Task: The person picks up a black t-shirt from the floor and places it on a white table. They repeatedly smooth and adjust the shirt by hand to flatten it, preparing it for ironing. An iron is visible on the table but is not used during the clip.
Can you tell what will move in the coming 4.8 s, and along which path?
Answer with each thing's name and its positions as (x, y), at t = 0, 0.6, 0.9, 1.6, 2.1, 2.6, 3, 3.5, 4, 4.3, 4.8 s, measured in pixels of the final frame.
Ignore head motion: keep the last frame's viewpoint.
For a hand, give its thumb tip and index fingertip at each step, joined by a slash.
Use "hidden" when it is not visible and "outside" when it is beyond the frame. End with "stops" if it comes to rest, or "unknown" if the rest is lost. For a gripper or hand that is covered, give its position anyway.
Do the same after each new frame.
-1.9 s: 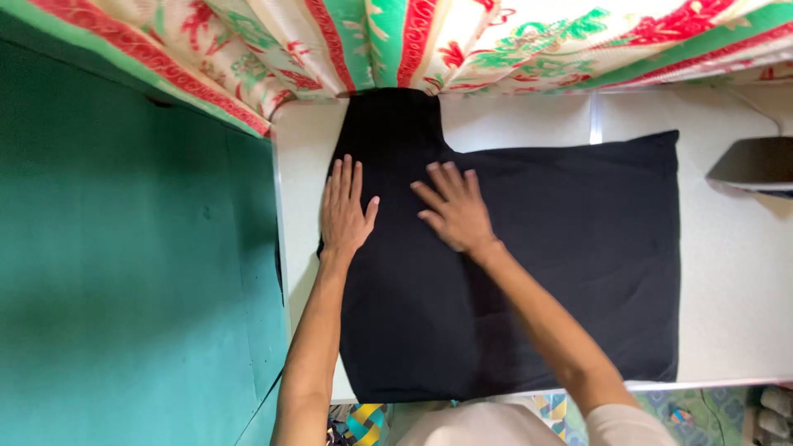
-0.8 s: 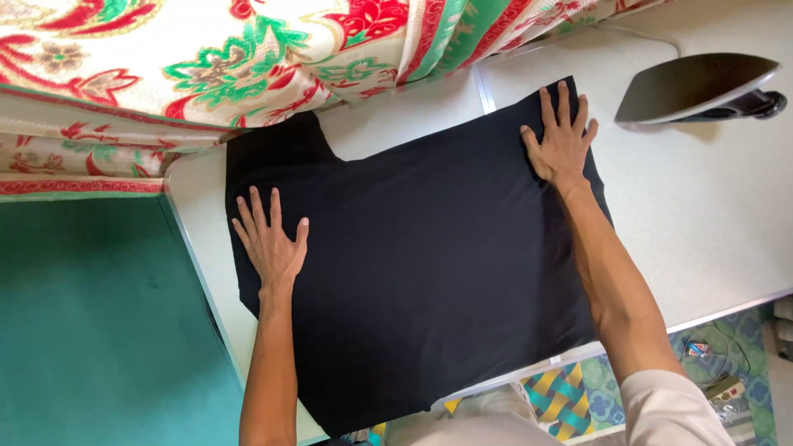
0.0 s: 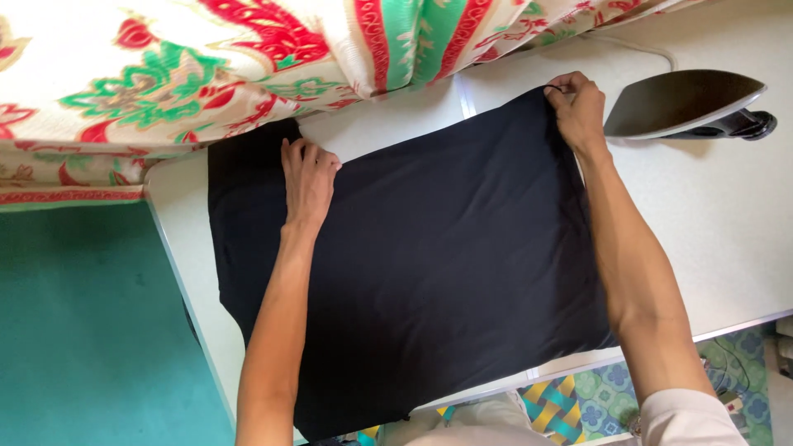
left hand: (335, 162)/(330, 167) (337, 169)/(329, 164) (335, 170)/(333, 171) (347, 187)/(326, 146) (309, 194)/(288, 160) (281, 190)/(261, 158) (318, 232)/(300, 203) (315, 248)/(296, 220) (318, 315)/(296, 293) (338, 318)/(311, 298) (299, 390)/(267, 377)
right hand: (548, 89)/(549, 86) (545, 90)/(551, 93) (545, 92)/(554, 88) (525, 106)/(531, 95) (412, 187)/(410, 152) (513, 133)/(541, 97) (462, 194)/(467, 161) (497, 150)/(512, 113) (486, 262)/(490, 231) (449, 303)/(458, 265) (553, 314)/(567, 281)

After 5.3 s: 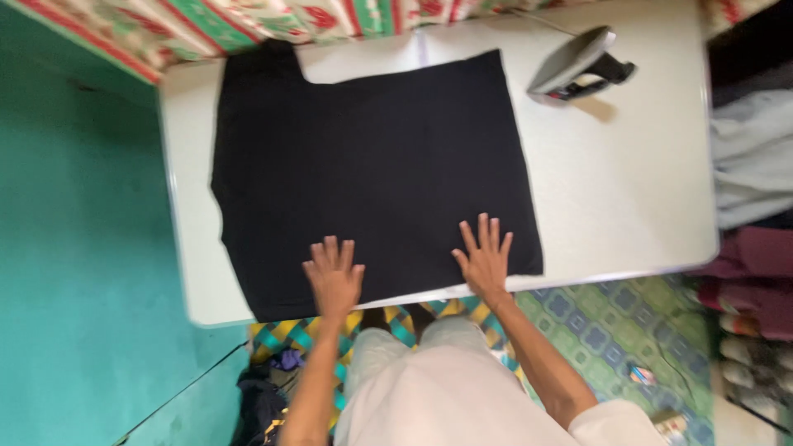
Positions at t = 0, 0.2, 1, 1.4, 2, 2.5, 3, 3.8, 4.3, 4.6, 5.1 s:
left hand: (361, 267)/(350, 240) (316, 267)/(297, 244) (299, 274)/(266, 262) (298, 273)/(264, 262) (368, 263)/(350, 239) (295, 280)/(265, 268) (342, 275)/(323, 252) (249, 275)/(243, 252) (248, 274)/(241, 251) (243, 276)/(237, 251) (233, 280)/(226, 254)
right hand: (453, 250)/(462, 222) (515, 249)/(535, 222) (542, 267)/(544, 266) (548, 270)/(549, 270) (450, 238)/(459, 216) (508, 248)/(519, 221) (430, 239)/(426, 214) (271, 275)/(254, 255) (371, 226)/(379, 198) (257, 293)/(242, 268) (349, 264)/(354, 231)

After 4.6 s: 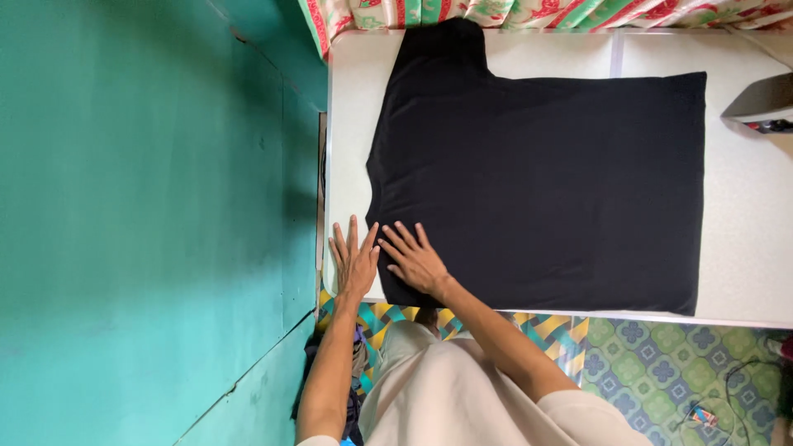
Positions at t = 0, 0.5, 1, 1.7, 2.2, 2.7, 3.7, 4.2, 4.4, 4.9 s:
left hand: (378, 248)/(378, 223) (368, 250)/(369, 224) (389, 260)/(376, 228) (413, 237)/(401, 207) (467, 261)/(462, 232) (423, 245)/(402, 223) (399, 186)/(390, 160) (399, 178)/(387, 153) (395, 149)/(395, 127) (409, 141)/(395, 112)
right hand: (386, 268)/(377, 240) (486, 260)/(500, 228) (472, 249)/(479, 221) (545, 266)/(558, 240) (539, 271)/(553, 245) (599, 257)/(630, 235) (409, 204)/(402, 182) (605, 144)/(636, 127) (441, 151)/(442, 123) (565, 127)/(582, 100)

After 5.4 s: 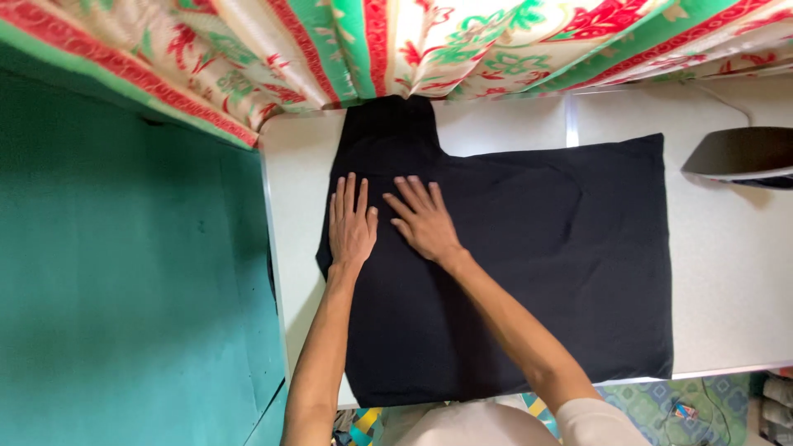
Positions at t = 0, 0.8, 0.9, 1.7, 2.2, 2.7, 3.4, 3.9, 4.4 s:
black t-shirt: (496, 270) (481, 259) (479, 257) (483, 247) stops
left hand: (375, 207)/(366, 179) (373, 182)/(364, 153) (373, 178)/(362, 148) (458, 174)/(456, 148) (463, 172)/(456, 135) (461, 169)/(460, 147) (425, 178)/(420, 146) (460, 224)/(460, 191) (399, 244)/(385, 215)
right hand: (390, 219)/(384, 194) (601, 160)/(609, 136) (605, 157)/(617, 130) (513, 172)/(515, 143) (517, 172)/(519, 131) (487, 166)/(485, 134) (516, 174)/(519, 145) (456, 218)/(456, 188) (525, 224)/(541, 194)

